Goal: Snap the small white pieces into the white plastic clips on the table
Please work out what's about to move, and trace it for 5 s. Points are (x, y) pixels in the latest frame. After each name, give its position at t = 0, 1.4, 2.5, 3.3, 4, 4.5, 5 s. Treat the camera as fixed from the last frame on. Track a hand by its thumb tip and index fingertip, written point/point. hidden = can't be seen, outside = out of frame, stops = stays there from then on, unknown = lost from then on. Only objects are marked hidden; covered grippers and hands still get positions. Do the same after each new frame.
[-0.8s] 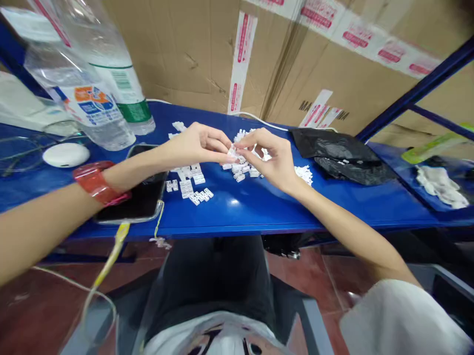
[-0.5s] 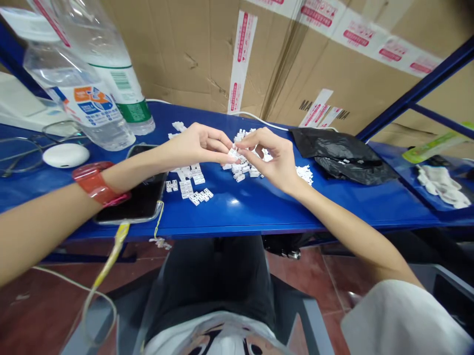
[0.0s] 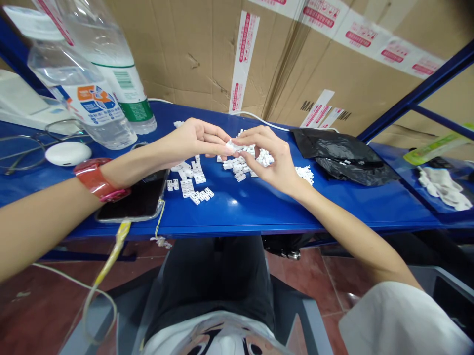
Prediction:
white plastic clip: hidden hidden hidden hidden (204, 145) (238, 148) (240, 149)
left hand: (234, 156)/(234, 151) (236, 157)/(230, 148) (236, 158)/(235, 158) (221, 149)/(226, 145) (209, 147)/(206, 141) (232, 151)/(232, 154) (231, 155)/(227, 164)
right hand: (240, 152)/(232, 150) (259, 162)/(261, 163) (231, 160)/(236, 156) (282, 172)/(283, 168) (275, 155)/(277, 155) (241, 147)/(245, 147) (237, 145)/(244, 149)

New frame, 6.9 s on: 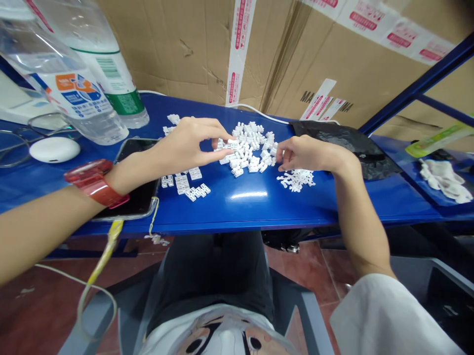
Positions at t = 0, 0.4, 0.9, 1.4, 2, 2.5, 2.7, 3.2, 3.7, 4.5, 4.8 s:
white plastic clip: hidden hidden hidden hidden hidden hidden hidden hidden (192, 156) (192, 158) (200, 143)
left hand: (233, 152)/(233, 148) (231, 154)/(231, 149) (230, 153)/(227, 150) (231, 156)/(224, 156) (233, 152)/(228, 154) (235, 156)/(231, 158) (228, 148)/(227, 146) (228, 149)/(226, 147) (195, 157)/(185, 154) (181, 161)/(197, 161) (199, 148)/(197, 148)
right hand: (279, 170)/(280, 166) (280, 159)/(274, 161) (281, 153)/(270, 152) (234, 148)/(238, 151) (229, 155)/(228, 151) (233, 157)/(229, 148) (253, 147)/(260, 142) (286, 165)/(284, 169) (288, 150)/(281, 155) (275, 133)/(269, 139) (264, 136)/(263, 142)

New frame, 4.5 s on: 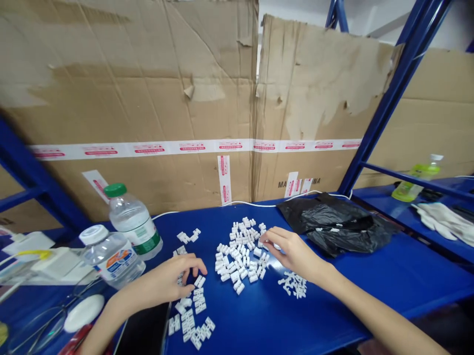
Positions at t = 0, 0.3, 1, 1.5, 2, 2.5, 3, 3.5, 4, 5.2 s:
white plastic clip: (200, 281) (206, 264) (226, 258) (227, 264) (229, 265) (227, 268) (229, 270) (232, 269) (227, 260) (234, 273)
left hand: (190, 292)/(204, 281) (205, 272)/(204, 268) (228, 258)/(230, 268) (231, 264)/(231, 283) (230, 265)/(231, 285) (229, 264)/(228, 282) (235, 276)/(234, 277) (236, 279)/(236, 275) (231, 268)/(231, 258) (237, 279)/(237, 278)
right hand: (264, 243)/(261, 248) (257, 247)/(257, 251) (236, 258)/(230, 261) (237, 263)/(229, 266) (239, 265)/(231, 268) (234, 275)/(223, 268) (233, 277)/(225, 271) (237, 270)/(224, 269) (294, 247)/(291, 244) (237, 271)/(232, 274)

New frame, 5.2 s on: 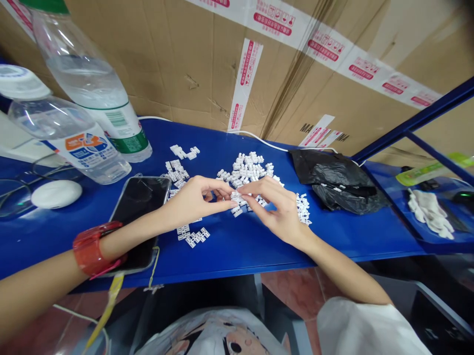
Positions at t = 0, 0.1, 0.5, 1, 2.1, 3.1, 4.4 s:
white plastic clip: hidden hidden hidden hidden (221, 206) (233, 199) (236, 200)
left hand: (239, 204)/(237, 203) (239, 204)/(237, 203) (240, 203)/(237, 204) (240, 202)/(237, 203) (218, 211)/(215, 208) (231, 203)/(232, 199) (236, 206)/(236, 200)
right hand: (242, 197)/(237, 198) (242, 199)/(236, 200) (246, 196)/(237, 200) (238, 203)/(231, 194) (285, 177)/(285, 176) (272, 188)/(274, 190) (239, 196)/(232, 200)

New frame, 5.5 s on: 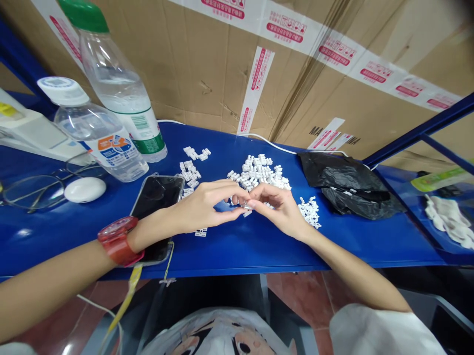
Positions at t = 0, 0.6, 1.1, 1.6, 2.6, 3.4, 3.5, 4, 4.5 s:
white plastic clip: (247, 206) (248, 200) (242, 190) (243, 193) (247, 197) hidden hidden hidden hidden
left hand: (244, 206)/(250, 205) (242, 203)/(249, 199) (240, 195)/(239, 192) (239, 194)/(239, 194) (246, 201)/(250, 198) (225, 182)/(239, 172) (223, 182)/(233, 181) (192, 201)/(190, 199) (206, 205)/(202, 195)
right hand: (245, 202)/(248, 206) (303, 198)/(298, 199) (284, 176)/(283, 177) (252, 196)/(247, 193) (246, 201)/(244, 198) (276, 185)/(278, 181) (283, 181)/(285, 180) (301, 202)/(299, 196) (298, 196)/(297, 191)

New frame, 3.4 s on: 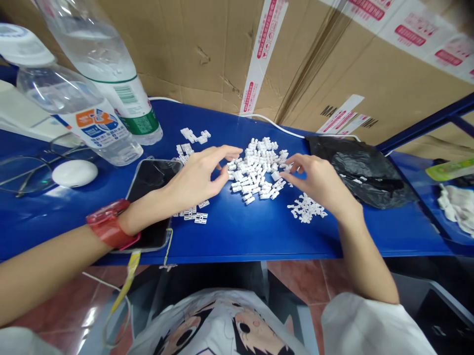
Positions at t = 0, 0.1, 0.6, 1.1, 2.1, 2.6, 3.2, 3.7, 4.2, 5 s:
white plastic clip: hidden hidden (191, 184) (191, 184) (232, 189) (234, 195) (238, 197) (237, 195) (241, 189) (240, 186)
small white plastic piece: hidden hidden hidden hidden (274, 187) (239, 200) (238, 194) (238, 194) hidden hidden
left hand: (225, 166)/(241, 157) (224, 167)/(234, 166) (191, 187)/(188, 185) (205, 191)/(202, 181) (227, 194)/(222, 189) (228, 198)/(226, 193) (231, 201)/(230, 196) (232, 200)/(231, 196) (238, 189)/(235, 192) (233, 184)/(230, 182)
right hand: (282, 171)/(283, 168) (289, 167)/(291, 166) (307, 190)/(305, 183) (304, 184)/(303, 179) (275, 180)/(273, 182) (241, 200)/(238, 202) (242, 195)/(240, 199) (243, 195)/(241, 201) (242, 196)/(242, 192) (249, 195)/(245, 191)

